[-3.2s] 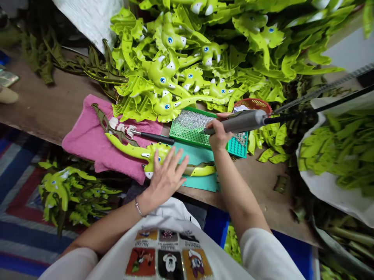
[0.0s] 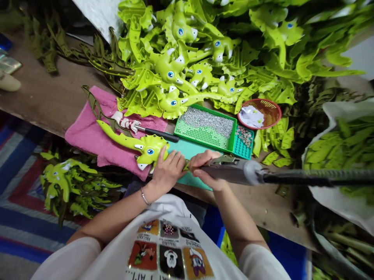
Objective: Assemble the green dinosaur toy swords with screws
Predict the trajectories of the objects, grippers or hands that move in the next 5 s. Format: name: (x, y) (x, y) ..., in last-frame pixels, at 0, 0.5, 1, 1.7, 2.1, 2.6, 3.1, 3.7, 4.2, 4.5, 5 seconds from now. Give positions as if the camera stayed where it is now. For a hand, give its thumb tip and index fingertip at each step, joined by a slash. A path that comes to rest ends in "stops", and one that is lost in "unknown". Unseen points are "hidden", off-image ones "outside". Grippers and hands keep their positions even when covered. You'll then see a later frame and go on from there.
grey electric screwdriver: (253, 149) (261, 123) (264, 124) (252, 177) (266, 164) (252, 134) (222, 126) stops
green dinosaur toy sword: (152, 152) (144, 148) (145, 149) (145, 149) (146, 150) (145, 151) (98, 188) (114, 172) (116, 173) (115, 173) (106, 189)
cloth-wrapped hammer with black handle: (143, 129) (143, 129) (143, 129) (143, 129) (143, 129) (143, 129) (143, 129) (140, 133) (116, 172) (107, 172) (123, 152)
left hand: (186, 166)/(185, 158) (180, 164)/(179, 154) (192, 169)/(195, 159) (194, 167)/(196, 160) (194, 171)/(195, 161) (123, 144)/(139, 129) (83, 192)/(68, 175) (116, 185)/(99, 174) (112, 192)/(110, 175) (109, 195)/(110, 174) (98, 210)/(100, 190)

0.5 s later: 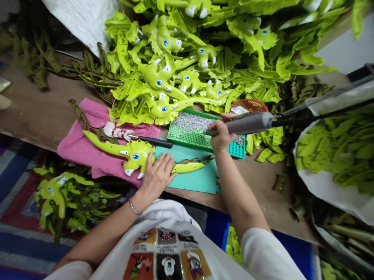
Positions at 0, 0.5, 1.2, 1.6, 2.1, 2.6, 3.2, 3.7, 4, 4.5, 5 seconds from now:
grey electric screwdriver: (245, 124) (248, 125) (240, 177) (251, 164) (238, 135) (209, 129) stops
green dinosaur toy sword: (138, 156) (140, 157) (140, 157) (141, 157) (140, 158) (94, 200) (111, 182) (112, 183) (111, 184) (103, 201) (100, 204)
cloth-wrapped hammer with black handle: (136, 138) (136, 138) (136, 138) (136, 138) (136, 138) (136, 138) (133, 142) (107, 186) (94, 188) (101, 170) (108, 150)
left hand: (175, 169)/(174, 159) (188, 173)/(190, 163) (189, 171)/(190, 164) (189, 175)/(190, 164) (117, 153)/(132, 138) (78, 207)/(62, 190) (113, 196)/(95, 187) (109, 204)/(106, 186) (106, 206)/(107, 185) (96, 224)/(97, 202) (88, 232)/(92, 208)
right hand: (218, 120)/(220, 122) (221, 121)/(222, 122) (204, 166)/(210, 164) (211, 163)/(209, 154) (205, 138)/(213, 133) unknown

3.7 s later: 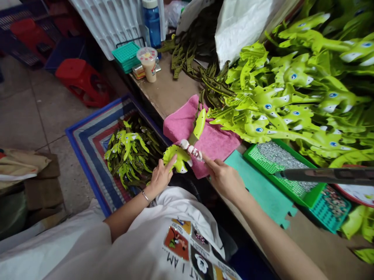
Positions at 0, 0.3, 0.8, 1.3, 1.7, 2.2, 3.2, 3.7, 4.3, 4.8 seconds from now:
green dinosaur toy sword: (178, 157) (178, 157) (167, 165) (166, 165) (163, 163) (183, 145) (239, 147) (234, 154) (237, 157) (234, 156)
cloth-wrapped hammer with black handle: (200, 156) (199, 152) (239, 144) (211, 133) (229, 142) (256, 145) (303, 165) stops
left hand: (168, 170)/(174, 157) (167, 170)/(175, 156) (156, 176)/(164, 163) (153, 178)/(161, 164) (163, 174)/(153, 155) (192, 161)/(189, 159) (236, 176)/(244, 178) (232, 187)/(252, 177) (249, 185)/(240, 179) (251, 185)/(240, 180)
right hand: (208, 166)/(200, 155) (208, 162)/(200, 148) (235, 158)/(233, 139) (216, 139)/(215, 128) (229, 149)/(228, 140) (247, 166)/(236, 161) unknown

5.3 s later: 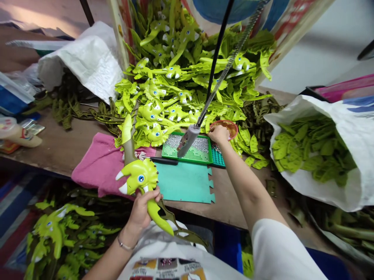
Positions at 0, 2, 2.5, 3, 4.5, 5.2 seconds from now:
green dinosaur toy sword: (139, 176) (91, 204) outside hidden hidden hidden
right hand: (210, 133)/(210, 132) (106, 227)/(85, 226) (144, 201)/(139, 202) (155, 199)/(152, 199) (226, 159)/(226, 156) (211, 171)/(210, 171)

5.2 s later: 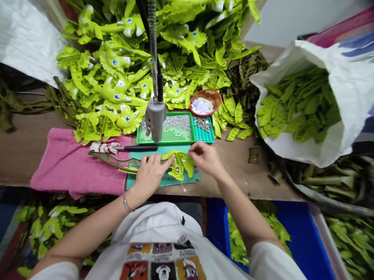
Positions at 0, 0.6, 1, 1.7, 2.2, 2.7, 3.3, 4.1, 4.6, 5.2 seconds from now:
left hand: (160, 164)/(173, 157) (160, 164)/(173, 156) (160, 165)/(173, 157) (162, 183)/(162, 175) (166, 182)/(167, 183) (166, 175)/(168, 175) (170, 174)/(171, 171) (166, 179)/(171, 176) (161, 182)/(173, 181) (165, 188)/(172, 183)
right hand: (192, 152)/(190, 152) (208, 133)/(208, 130) (184, 161)/(188, 158) (174, 174)/(174, 173) (170, 186)/(166, 178) (172, 178)/(170, 174) (175, 175)/(173, 173) (174, 175)/(173, 172) (180, 181)/(178, 181) (181, 184)/(178, 184)

